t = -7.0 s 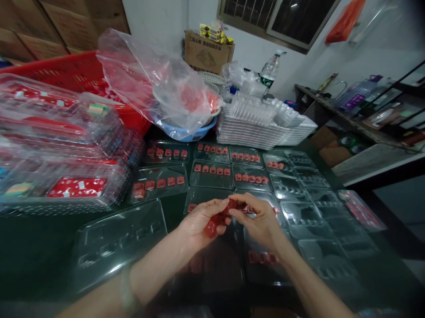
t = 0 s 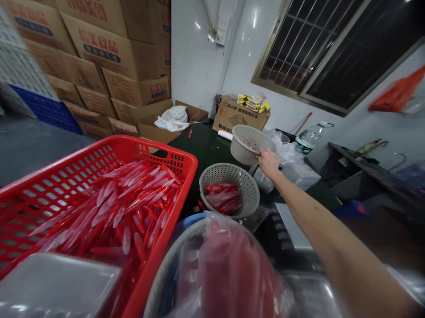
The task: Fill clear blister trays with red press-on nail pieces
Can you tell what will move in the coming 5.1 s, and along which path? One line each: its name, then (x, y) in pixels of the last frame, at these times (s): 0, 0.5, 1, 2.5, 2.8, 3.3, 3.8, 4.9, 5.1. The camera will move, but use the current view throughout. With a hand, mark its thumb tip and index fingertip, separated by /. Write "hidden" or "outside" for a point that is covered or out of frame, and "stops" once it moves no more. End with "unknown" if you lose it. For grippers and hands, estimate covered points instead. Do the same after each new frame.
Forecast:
white mesh basket: (252, 146) (234, 186) (249, 197) (249, 197) (249, 197) (249, 197) (249, 197) hidden hidden
small stack of clear blister trays: hidden hidden hidden outside (366, 299) (347, 286) stops
right hand: (259, 157)/(260, 155) (250, 211)/(247, 210) (390, 315)/(366, 263) outside outside unknown

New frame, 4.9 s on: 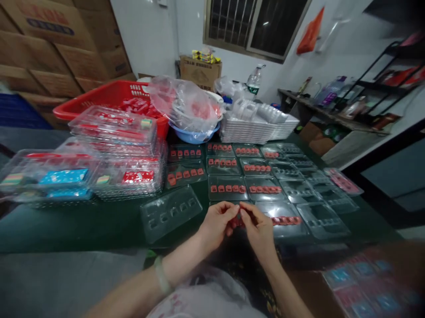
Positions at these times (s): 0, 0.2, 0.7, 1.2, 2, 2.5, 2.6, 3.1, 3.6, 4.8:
handful of red nail pieces: (234, 219) (231, 215) (216, 214) (159, 231) hidden hidden hidden (143, 227) (140, 231) (131, 246)
red nail piece: hidden hidden hidden (175, 219) (149, 224) (154, 221) (156, 220) hidden hidden (159, 216)
red nail piece: hidden hidden hidden hidden hidden hidden hidden hidden (154, 223) (173, 209)
left hand: (237, 207)/(237, 213) (236, 206)/(234, 207) (223, 206)/(221, 208) (175, 221)/(177, 229) (148, 238)/(154, 231) (149, 233)/(153, 245) (154, 232)/(158, 241) (141, 224)/(149, 214) (158, 226)/(159, 215) (142, 226)/(151, 225)
right hand: (243, 213)/(240, 205) (241, 209)/(239, 204) (226, 211)/(222, 204) (182, 219)/(178, 215) (153, 221)/(150, 222) (158, 217)/(160, 222) (159, 217)/(163, 222) (156, 218)/(148, 211) (159, 231)/(159, 225) (178, 211)/(175, 210)

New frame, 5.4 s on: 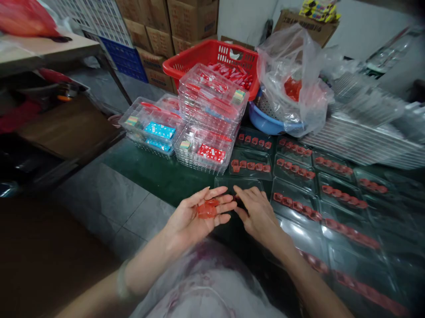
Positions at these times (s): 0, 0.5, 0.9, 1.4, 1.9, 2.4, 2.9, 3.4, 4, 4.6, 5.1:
handful of red nail pieces: (207, 209) (228, 221) (227, 216) (227, 218) (230, 220) (223, 216) (216, 213) (209, 209) (218, 203) (236, 214) (235, 216)
red nail piece: hidden (242, 211) (244, 214) (247, 219) (247, 224) (247, 226) (249, 224) (241, 198) hidden hidden (243, 198)
left hand: (210, 188)/(227, 188) (236, 201)/(252, 206) (244, 220)/(245, 211) (248, 224)/(248, 220) (250, 228)/(242, 227) (248, 217)/(241, 224) (251, 213)/(248, 206) (219, 195)/(224, 194) (223, 186)/(231, 188) (244, 192)/(256, 196) (262, 220)/(259, 215)
right hand: (238, 204)/(232, 189) (248, 216)/(239, 212) (250, 220)/(243, 215) (249, 223)/(249, 225) (248, 227)/(246, 231) (253, 224)/(250, 226) (255, 228)/(250, 224) (242, 198)/(240, 199) (244, 201)/(238, 198) (251, 214)/(246, 209) (262, 209)/(252, 208)

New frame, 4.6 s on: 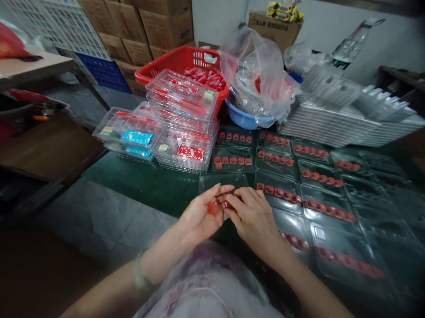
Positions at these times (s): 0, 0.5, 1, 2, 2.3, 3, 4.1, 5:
handful of red nail pieces: (214, 208) (213, 210) hidden hidden hidden hidden (194, 208) hidden
red nail piece: (227, 205) (232, 204) (229, 207) (233, 210) (229, 207) (227, 210) (233, 194) hidden
left hand: (219, 186)/(231, 188) (237, 209)/(236, 206) (229, 206)/(236, 215) (229, 214)/(237, 205) (223, 209)/(236, 203) (230, 208)/(232, 212) (207, 193)/(212, 193) (219, 185)/(237, 193)
right hand: (229, 206)/(226, 203) (237, 200)/(230, 201) (235, 206)/(229, 203) (235, 210)/(232, 212) (233, 209)/(232, 215) (233, 217)/(227, 209) (233, 195)/(233, 198) (237, 217)/(228, 217)

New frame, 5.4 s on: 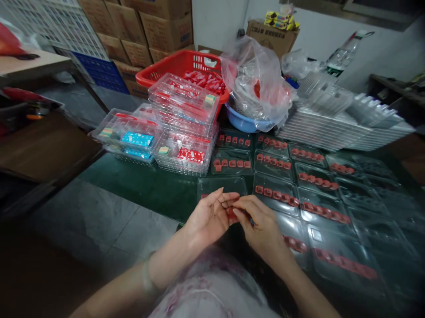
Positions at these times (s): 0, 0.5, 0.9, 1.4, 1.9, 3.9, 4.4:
red nail piece: (232, 213) (233, 208) (244, 193) (242, 196) (240, 198) (253, 196) (253, 196)
left hand: (223, 189)/(237, 195) (222, 187)/(235, 193) (198, 182)/(206, 181) (209, 185)/(215, 186) (216, 189)/(218, 189) unknown
right hand: (240, 211)/(231, 209) (238, 209)/(234, 204) (246, 195)/(243, 192) (244, 194)/(242, 195) (241, 195)/(244, 198) (329, 241)/(323, 232) (352, 261)/(350, 253)

